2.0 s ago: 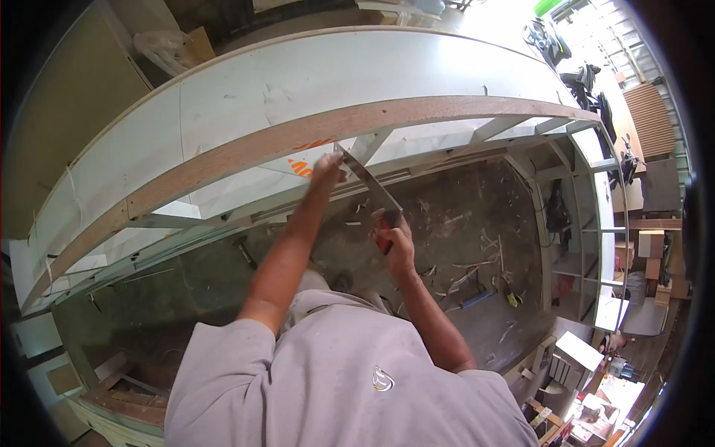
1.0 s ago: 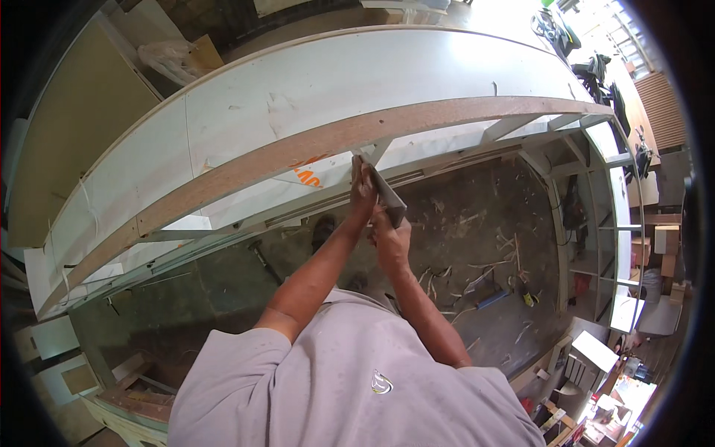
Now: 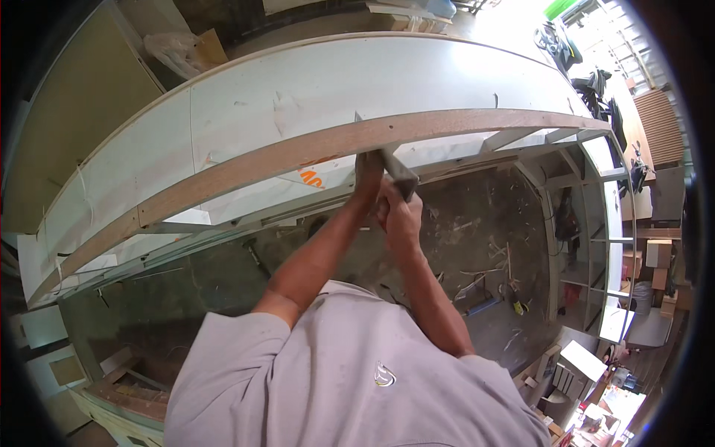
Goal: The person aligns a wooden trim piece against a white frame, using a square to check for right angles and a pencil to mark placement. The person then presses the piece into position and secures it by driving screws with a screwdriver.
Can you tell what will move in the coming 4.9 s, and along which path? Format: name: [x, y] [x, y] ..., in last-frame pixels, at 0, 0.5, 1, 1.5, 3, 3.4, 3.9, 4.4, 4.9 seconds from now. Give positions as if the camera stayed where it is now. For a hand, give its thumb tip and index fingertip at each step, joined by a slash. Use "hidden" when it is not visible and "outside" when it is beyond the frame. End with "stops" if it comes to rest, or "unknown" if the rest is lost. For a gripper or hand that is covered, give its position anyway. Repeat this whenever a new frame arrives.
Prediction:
hand saw with red handle: [398, 173] [385, 171] [424, 272] [446, 292] [441, 302] [437, 291] [421, 264] [404, 280] [405, 310]
laminate strip, dark on one side and white with orange print on the other: [298, 177] [298, 177] [298, 177] [298, 177] [298, 177] [304, 184] [275, 128] [258, 92] [258, 92]
left hand: [370, 160]/[376, 159] [369, 152]/[372, 153] [391, 150]/[382, 144] [399, 216]/[396, 222] [335, 204]/[335, 180] [315, 202]/[306, 179] [294, 162]/[291, 159] [364, 201]/[362, 181] [345, 219]/[346, 190]
right hand: [387, 194]/[386, 204] [385, 189]/[386, 200] [430, 294]/[433, 303] [449, 312]/[450, 323] [434, 298]/[439, 306] [430, 287]/[433, 297] [413, 270]/[413, 278] [401, 292]/[399, 298] [402, 315]/[396, 320]

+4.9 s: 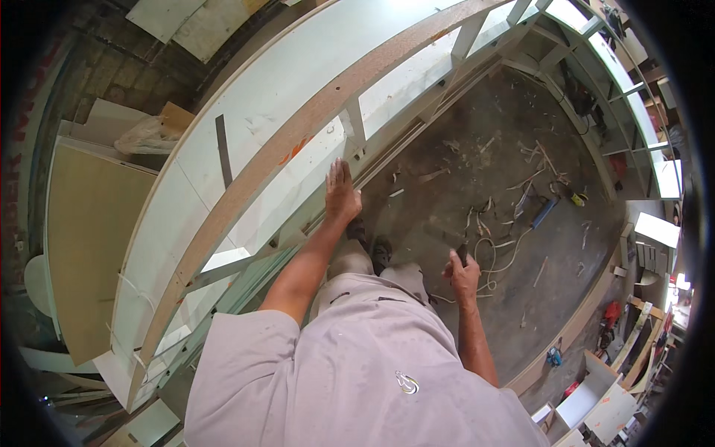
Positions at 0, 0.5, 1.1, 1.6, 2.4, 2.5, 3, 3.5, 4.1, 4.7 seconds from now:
hand saw with red handle: [456, 246] [372, 209] [317, 196] [315, 196] [327, 191] [322, 173] [336, 183] [338, 156] [342, 157] [333, 176]
left hand: [360, 189]/[346, 163] [293, 195]/[281, 186] [279, 167]/[272, 179] [273, 169]/[269, 181] [281, 161]/[279, 173] [279, 153]/[277, 164] [290, 151]/[286, 162] [292, 136]/[288, 147] [299, 129]/[294, 140] [294, 138]/[289, 149]
right hand: [455, 252]/[452, 260] [409, 221]/[391, 228] [334, 202]/[326, 212] [329, 201]/[322, 211] [342, 188]/[334, 199] [338, 179]/[331, 190] [351, 179]/[344, 190] [354, 161]/[347, 172] [359, 159]/[351, 171] [347, 181]/[341, 190]

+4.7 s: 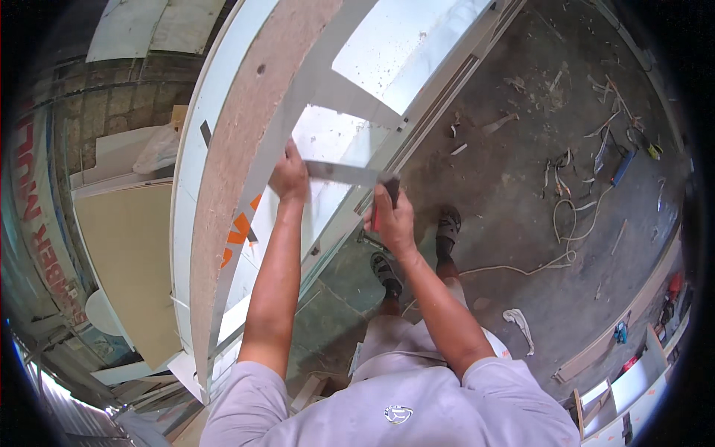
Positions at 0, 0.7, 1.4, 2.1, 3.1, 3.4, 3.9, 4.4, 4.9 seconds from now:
hand saw with red handle: [360, 175] [350, 194] [358, 209] [359, 225] [303, 269] [307, 281] [310, 261] [477, 252] [541, 220]
strip of clear protective film: hidden hidden hidden hidden hidden hidden hidden [335, 203] [324, 177]
left hand: [290, 129]/[291, 142] [279, 161]/[267, 154] [350, 169]/[346, 139] [342, 187]/[332, 157] [287, 231]/[281, 215] [283, 237]/[275, 226] [285, 244]/[277, 236] [335, 207]/[333, 209] [331, 198]/[327, 192]
right hand: [381, 182]/[376, 192] [378, 229]/[371, 207] [377, 244]/[354, 211] [380, 255]/[351, 230] [323, 271]/[299, 255] [318, 286]/[298, 272] [346, 294]/[314, 280] [478, 317]/[467, 294] [521, 285]/[525, 254]

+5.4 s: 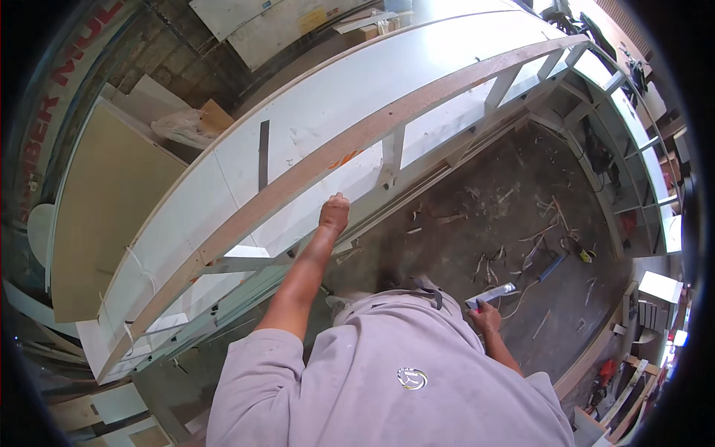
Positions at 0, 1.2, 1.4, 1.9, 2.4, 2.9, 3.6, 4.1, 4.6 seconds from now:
hand saw with red handle: [489, 296] [482, 266] [496, 252] [500, 220] hidden hidden hidden hidden hidden
strip of clear protective film: [344, 197] [338, 203] [345, 200] [332, 195] [288, 239] [268, 293] [312, 267] [275, 250] [343, 207]
left hand: [340, 210]/[342, 209] [337, 203]/[330, 198] [347, 203]/[342, 200] [333, 201]/[329, 198] [272, 235]/[276, 236] [264, 326]/[263, 324] [317, 268]/[313, 275] [274, 244]/[277, 252] [340, 203]/[335, 206]
right hand: [466, 311]/[479, 299] [467, 276]/[475, 269] [482, 260]/[487, 253] [485, 229]/[492, 221] [482, 233]/[485, 227] [473, 214]/[475, 206] [470, 213]/[471, 206] [489, 215]/[488, 211] [485, 216]/[485, 212]

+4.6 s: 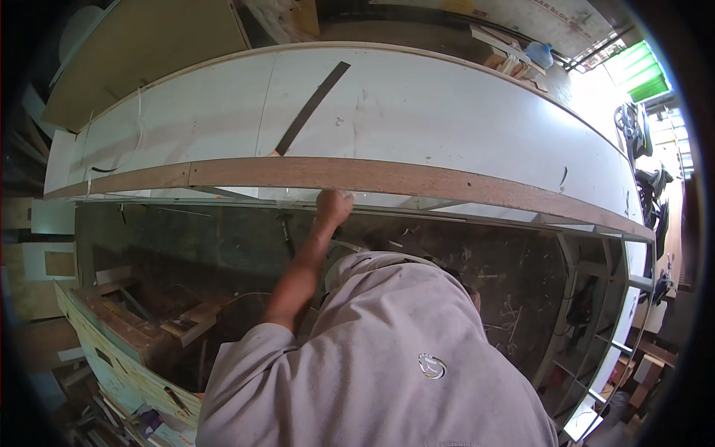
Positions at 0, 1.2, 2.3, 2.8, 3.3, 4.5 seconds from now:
strip of clear protective film: [351, 197] hidden [286, 260] [279, 200] [340, 229] hidden
left hand: [350, 192]/[344, 190] [319, 156]/[314, 146] [291, 265]/[283, 262] [283, 196]/[279, 197] [337, 244]/[328, 238] [360, 189]/[351, 190]

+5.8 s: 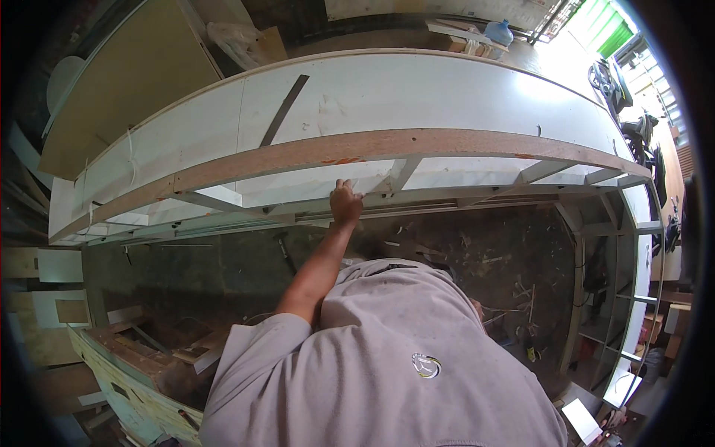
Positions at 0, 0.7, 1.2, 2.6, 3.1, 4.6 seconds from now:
strip of clear protective film: [352, 186] [389, 204] [379, 225] [385, 177] [364, 183] hidden
left hand: [365, 191]/[359, 186] [393, 205]/[391, 206] [368, 198]/[364, 200] [382, 181]/[378, 175] [360, 165]/[358, 156] [296, 205]/[298, 201]
right hand: [463, 303]/[464, 299] [462, 299]/[464, 295] [463, 291]/[467, 287] [465, 290]/[469, 291] [465, 298]/[470, 294] [373, 322]/[389, 317]

